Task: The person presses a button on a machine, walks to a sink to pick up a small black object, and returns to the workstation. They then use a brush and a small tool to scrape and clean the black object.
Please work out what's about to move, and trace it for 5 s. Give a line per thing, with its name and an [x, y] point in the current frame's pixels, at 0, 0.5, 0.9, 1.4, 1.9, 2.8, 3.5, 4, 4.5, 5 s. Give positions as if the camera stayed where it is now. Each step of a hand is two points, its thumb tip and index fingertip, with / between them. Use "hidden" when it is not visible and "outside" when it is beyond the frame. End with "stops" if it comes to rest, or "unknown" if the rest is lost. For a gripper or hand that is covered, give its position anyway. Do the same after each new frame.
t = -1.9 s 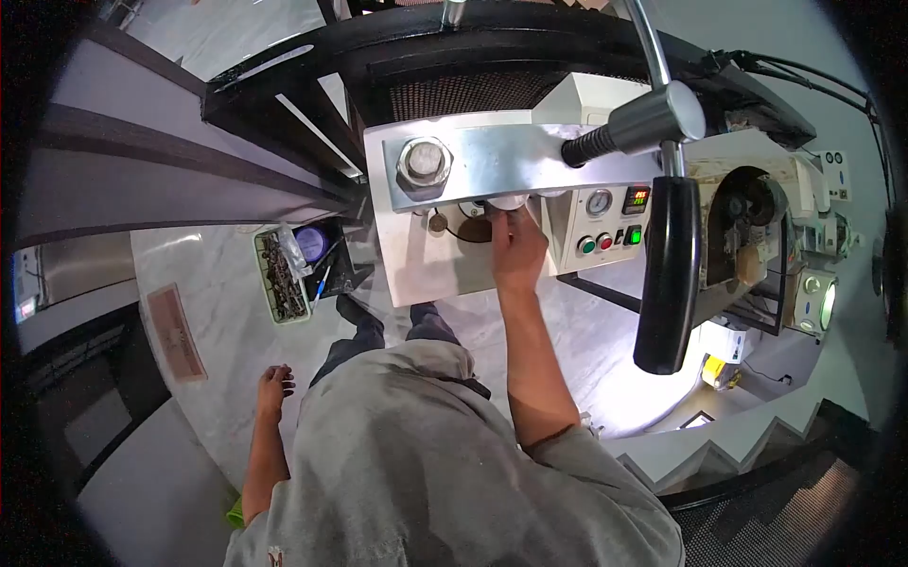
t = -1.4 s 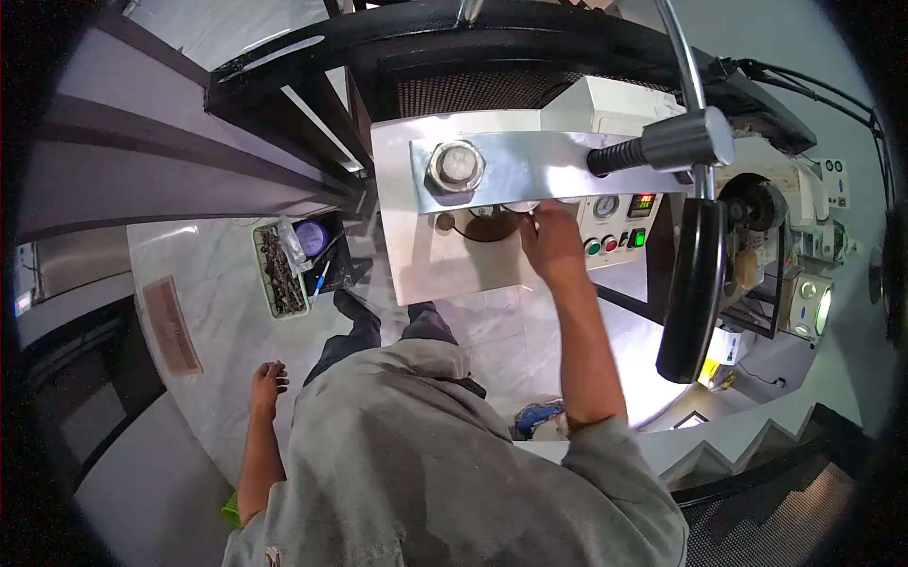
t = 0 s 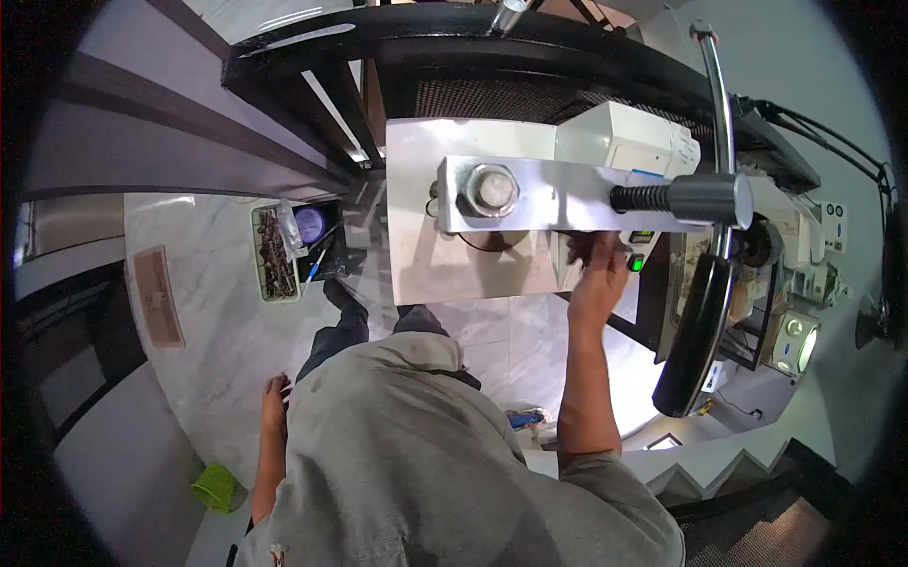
thin dark-handled brush: hidden hidden hidden [546, 236] [568, 232] hidden [507, 257] [519, 245] [531, 233] [543, 222]
left hand: [281, 372]/[286, 376] [294, 367]/[293, 375] [294, 368]/[298, 369] [281, 376]/[285, 374] [282, 365]/[288, 363] [268, 345]/[273, 342] [205, 289]/[214, 287] [225, 322]/[232, 319] [265, 341]/[270, 337] [273, 337]/[277, 337]
right hand: [605, 231]/[582, 230] [517, 212]/[517, 189] [515, 221]/[518, 204] [601, 241]/[574, 238] [586, 235]/[563, 232] [503, 217]/[510, 209] [520, 267]/[521, 255] [507, 219]/[506, 205] [542, 220]/[548, 216] [560, 227]/[554, 225]

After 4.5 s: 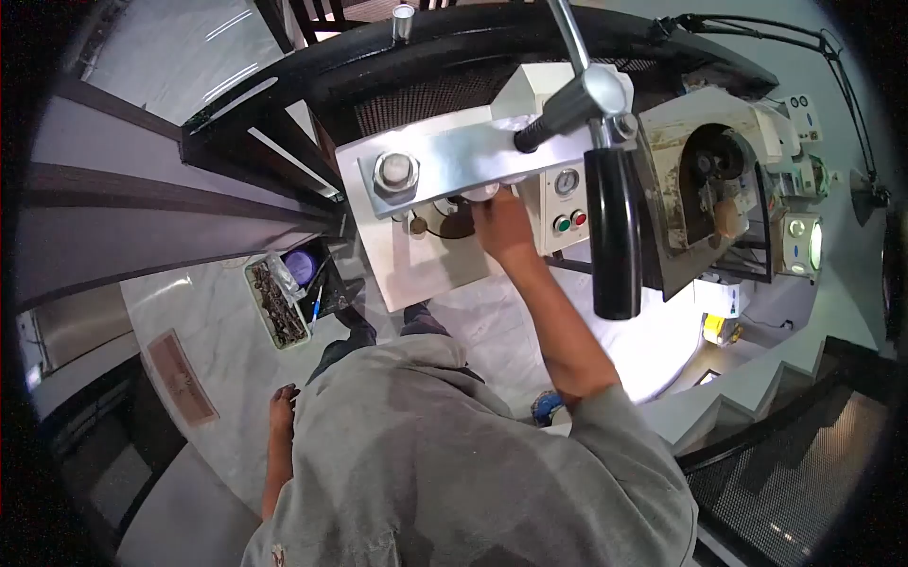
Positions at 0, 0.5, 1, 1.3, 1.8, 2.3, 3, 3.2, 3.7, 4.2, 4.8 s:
thin dark-handled brush: [487, 208] [495, 195] hidden hidden hidden [513, 199] [516, 214] [517, 218] [516, 205] [515, 192] [515, 222]
left hand: [288, 385]/[292, 381] [293, 379]/[298, 378] [301, 395]/[305, 394] [295, 395]/[300, 393] [292, 391]/[296, 389] [288, 389]/[292, 386] [290, 373]/[294, 369] [294, 379]/[298, 377] [287, 367]/[292, 364] [299, 396]/[304, 394] [299, 413]/[302, 410]
right hand: [502, 196]/[506, 190] [511, 194]/[508, 194] [478, 196]/[478, 188] [473, 198]/[471, 187] [471, 207]/[473, 198] [540, 189]/[526, 194] [488, 197]/[474, 201] [558, 224]/[527, 217] [473, 202]/[471, 192] [553, 182]/[540, 187] [575, 202]/[553, 206]

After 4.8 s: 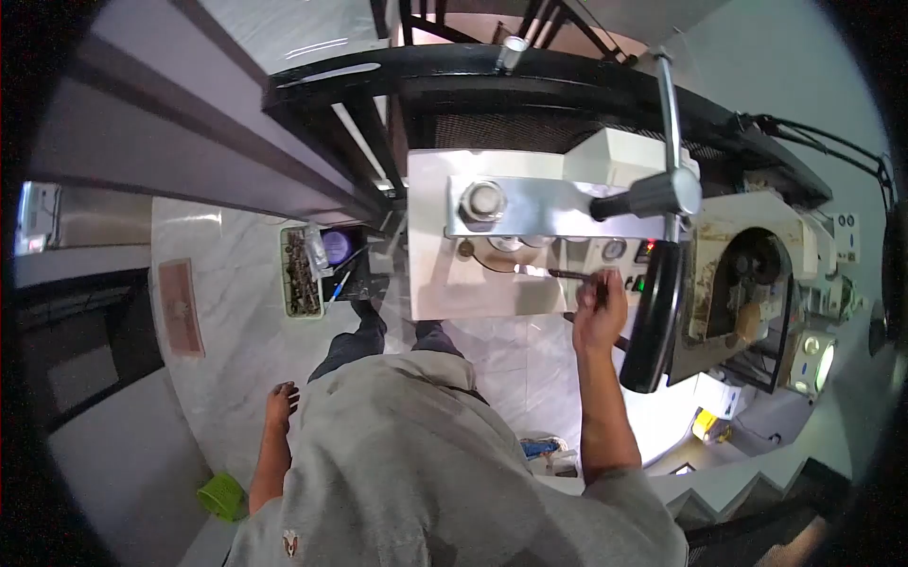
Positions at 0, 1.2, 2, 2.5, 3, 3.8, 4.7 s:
thin dark-handled brush: [559, 274] [381, 274] hidden hidden hidden hidden hidden
left hand: [289, 382]/[292, 380] [202, 450]/[207, 449] [148, 310]/[152, 311] [109, 224]/[113, 225] [123, 187]/[128, 194] [101, 131]/[106, 129] [83, 173]/[86, 172]
right hand: [618, 271]/[598, 270] [377, 300]/[388, 293] [180, 173]/[182, 178] [142, 108]/[145, 110] unknown

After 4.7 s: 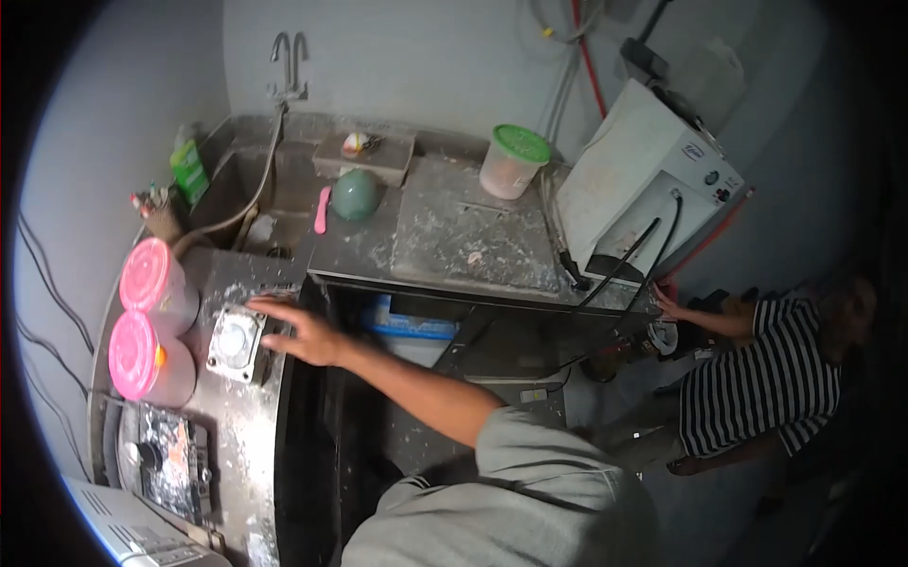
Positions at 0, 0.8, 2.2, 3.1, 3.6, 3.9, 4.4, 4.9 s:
small black object: hidden [692, 120] outside hidden hidden hidden hidden hidden
left hand: [317, 509]/[320, 513] [428, 473]/[424, 474] outside unknown
right hand: [267, 343]/[252, 303] [703, 119]/[706, 121] [551, 440]/[536, 441] unknown

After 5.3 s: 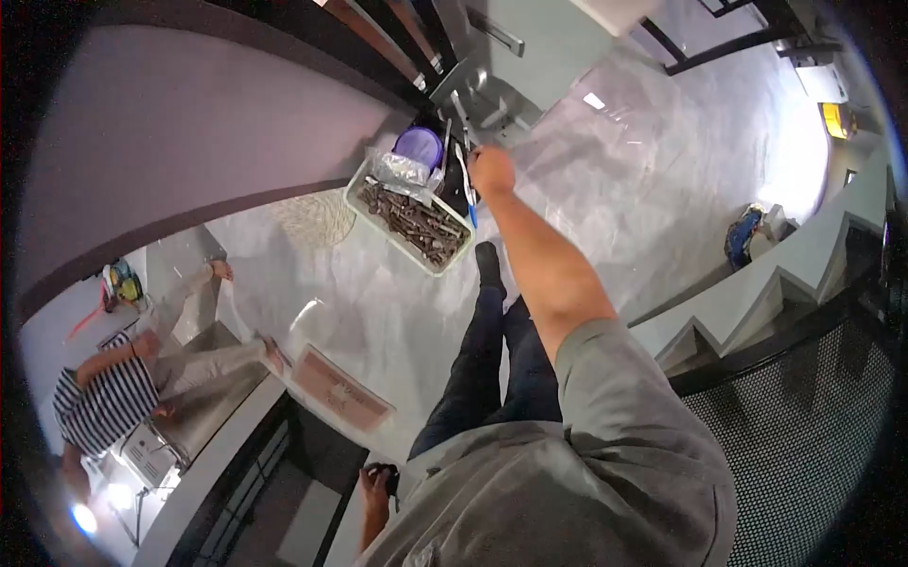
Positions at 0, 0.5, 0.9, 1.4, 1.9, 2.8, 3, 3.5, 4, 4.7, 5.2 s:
small black object: [387, 479] [408, 479] [412, 476] [409, 483] [411, 455] [435, 412] [440, 396] [460, 329] [502, 182] outside outside
left hand: [384, 469]/[382, 464] [408, 473]/[407, 467] [415, 470]/[418, 463] [412, 467]/[418, 463] [409, 447]/[420, 445] [439, 408]/[437, 394] [479, 409]/[488, 397] [572, 370]/[568, 368] [529, 168]/[506, 155] outside outside
right hand: [469, 153]/[471, 161] [447, 146]/[455, 154] [464, 177]/[473, 179] [455, 189]/[473, 174] [521, 268]/[530, 258] unknown

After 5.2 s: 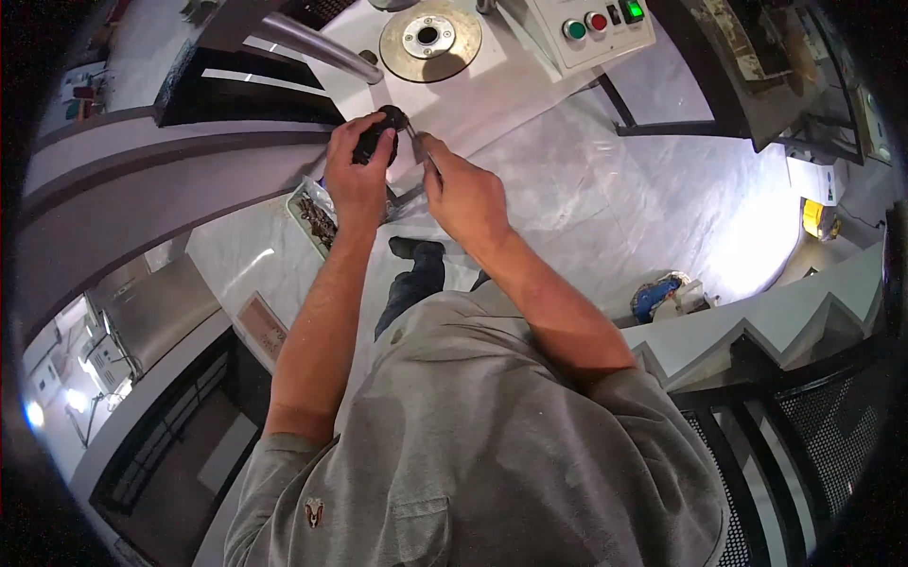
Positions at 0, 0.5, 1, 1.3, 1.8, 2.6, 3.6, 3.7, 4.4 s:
right hand: [432, 166]/[427, 137] [436, 163]/[429, 134] [439, 151]/[431, 129] [444, 148]/[432, 131] [425, 168]/[426, 138] [418, 173]/[424, 142] [428, 165]/[426, 135] stops

